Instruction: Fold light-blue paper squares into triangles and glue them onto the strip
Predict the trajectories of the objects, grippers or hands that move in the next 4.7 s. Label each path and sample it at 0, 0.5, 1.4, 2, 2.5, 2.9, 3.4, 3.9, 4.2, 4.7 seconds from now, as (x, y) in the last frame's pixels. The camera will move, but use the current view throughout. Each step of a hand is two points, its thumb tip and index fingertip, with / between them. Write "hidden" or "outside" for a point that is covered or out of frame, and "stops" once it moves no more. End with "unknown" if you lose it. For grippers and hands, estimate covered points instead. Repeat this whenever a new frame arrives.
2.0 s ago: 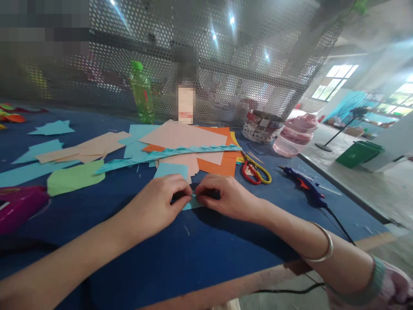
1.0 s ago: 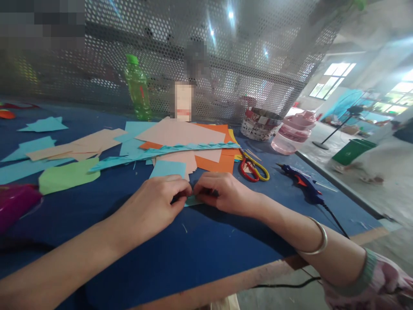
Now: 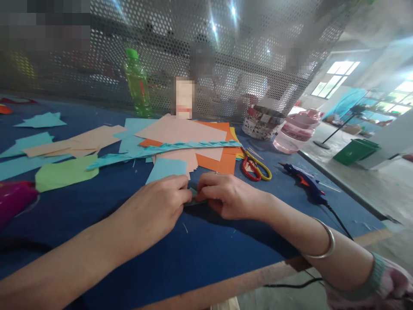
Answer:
left hand: (179, 197)/(184, 212) (170, 203)/(183, 215) (170, 205)/(178, 217) (177, 204)/(187, 217) (175, 208)/(187, 219) (172, 211)/(183, 221) (172, 211)/(184, 219) (172, 210)/(184, 221) stops
right hand: (211, 198)/(200, 206) (211, 197)/(204, 204) (212, 196)/(206, 206) (212, 197)/(205, 205) (210, 197)/(208, 204) (204, 202)/(195, 206) (208, 202)/(204, 206) (211, 200)/(209, 205) (210, 199)/(210, 204) (209, 196)/(206, 203)

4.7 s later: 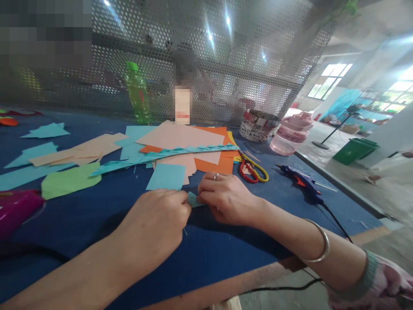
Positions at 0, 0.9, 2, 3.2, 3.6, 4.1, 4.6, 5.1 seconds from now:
folded light-blue paper triangle: (194, 201) (183, 202) (259, 124) (261, 181) stops
long strip of light-blue paper triangles: (166, 153) (166, 153) (148, 156) (134, 166) (122, 170) (111, 171) (111, 166) (107, 168)
dark blue hot glue gun: (302, 182) (302, 182) (302, 182) (301, 172) (298, 176) (305, 158) (299, 186) (281, 198)
left hand: (171, 214)/(181, 224) (177, 183)/(186, 180) (237, 144)/(234, 140) (219, 176)/(221, 184) (224, 178)/(223, 187) (233, 167)/(221, 179) (224, 172)/(218, 181) (225, 175)/(216, 183)
right hand: (208, 199)/(205, 206) (185, 208)/(192, 192) (259, 128)/(256, 129) (304, 172)/(302, 177) (305, 186)/(309, 191) (303, 188)/(294, 176) (289, 200)/(282, 203) (279, 212)/(286, 219)

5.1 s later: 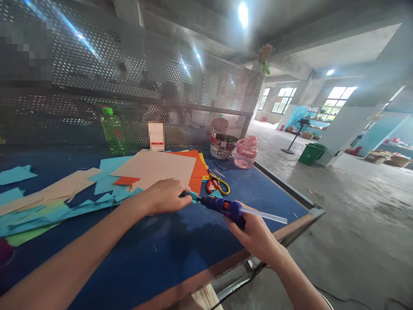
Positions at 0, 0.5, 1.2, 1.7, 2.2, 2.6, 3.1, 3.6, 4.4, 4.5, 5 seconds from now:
folded light-blue paper triangle: (216, 195) (216, 195) (216, 195) (216, 195) (216, 195) (212, 197) (195, 189) (194, 192) (195, 195) stops
long strip of light-blue paper triangles: (87, 208) (86, 208) (86, 207) (82, 208) (79, 209) (79, 207) (70, 208) (71, 210) (79, 202) (79, 202) (81, 199)
dark blue hot glue gun: (226, 208) (225, 209) (231, 210) (257, 181) (260, 189) (260, 193) stops
left hand: (189, 197)/(184, 204) (189, 198)/(184, 205) (188, 197)/(183, 204) (187, 195)/(184, 201) (186, 194)/(186, 198) (185, 194)/(185, 197) (182, 192)/(180, 197) (185, 194)/(186, 194) (190, 198)/(188, 196) (191, 197)/(189, 196) (190, 196)/(189, 200)
right hand: (228, 219)/(233, 224) (227, 220)/(232, 225) (233, 220)/(237, 226) (252, 191)/(257, 193) (263, 192)/(267, 192) (217, 198)/(220, 195) (204, 189)/(205, 191) (201, 191)/(201, 194) (201, 194)/(199, 197) stops

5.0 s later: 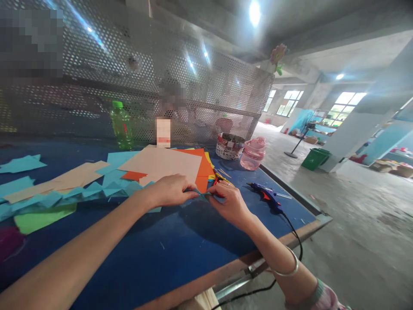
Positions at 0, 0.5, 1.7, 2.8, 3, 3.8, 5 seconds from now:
folded light-blue paper triangle: (206, 195) (208, 199) (197, 182) (206, 179) stops
long strip of light-blue paper triangles: (94, 191) (99, 187) (103, 180) (122, 180) (136, 176) stops
light-blue paper square: (155, 209) (155, 209) (155, 209) (151, 203) (166, 201) (165, 207) (160, 196)
left hand: (197, 195)/(196, 198) (198, 198)/(197, 204) (187, 182)/(189, 182) (159, 198)/(156, 194) (168, 197)/(169, 195) (164, 200)/(159, 210) (165, 195)/(162, 195)
right hand: (208, 195)/(207, 198) (202, 202)/(202, 201) (194, 184)/(193, 185) (189, 183)/(186, 179) (177, 196)/(178, 199) (177, 203)/(186, 211) (185, 192)/(181, 184)

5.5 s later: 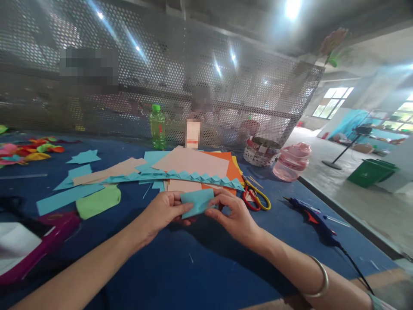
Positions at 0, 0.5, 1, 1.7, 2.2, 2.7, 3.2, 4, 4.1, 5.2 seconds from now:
light-blue paper square: (197, 203) (205, 206) (204, 210) (202, 212) (204, 210) (202, 208) (198, 200) (202, 206) stops
right hand: (205, 212)/(208, 211) (212, 201)/(222, 207) (211, 205)/(219, 209) (207, 206)/(212, 223) (208, 208)/(214, 226) (202, 217)/(209, 223) (207, 206)/(215, 214) (204, 213)/(211, 221) stops

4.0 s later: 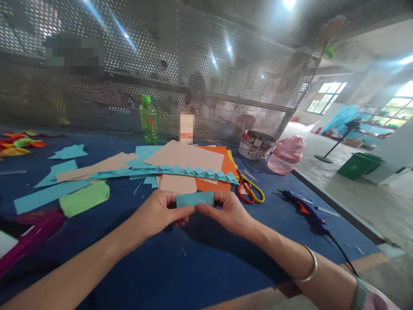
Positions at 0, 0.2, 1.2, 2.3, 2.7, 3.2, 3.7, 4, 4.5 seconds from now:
light-blue paper square: (195, 200) (196, 199) (196, 198) (195, 203) (193, 209) (192, 211) (190, 210) stops
left hand: (196, 211)/(187, 216) (196, 209)/(187, 215) (199, 209)/(190, 213) (192, 190)/(192, 197) (196, 200)/(196, 208) (195, 203)/(194, 213) (194, 202)/(195, 207) (193, 201)/(196, 204) (194, 200)/(197, 204)
right hand: (196, 207)/(204, 215) (198, 205)/(205, 213) (198, 206)/(204, 212) (197, 206)/(205, 210) (196, 211)/(200, 212) (197, 211)/(200, 213) (203, 205)/(193, 194) (206, 202)/(194, 194) (206, 201)/(198, 200)

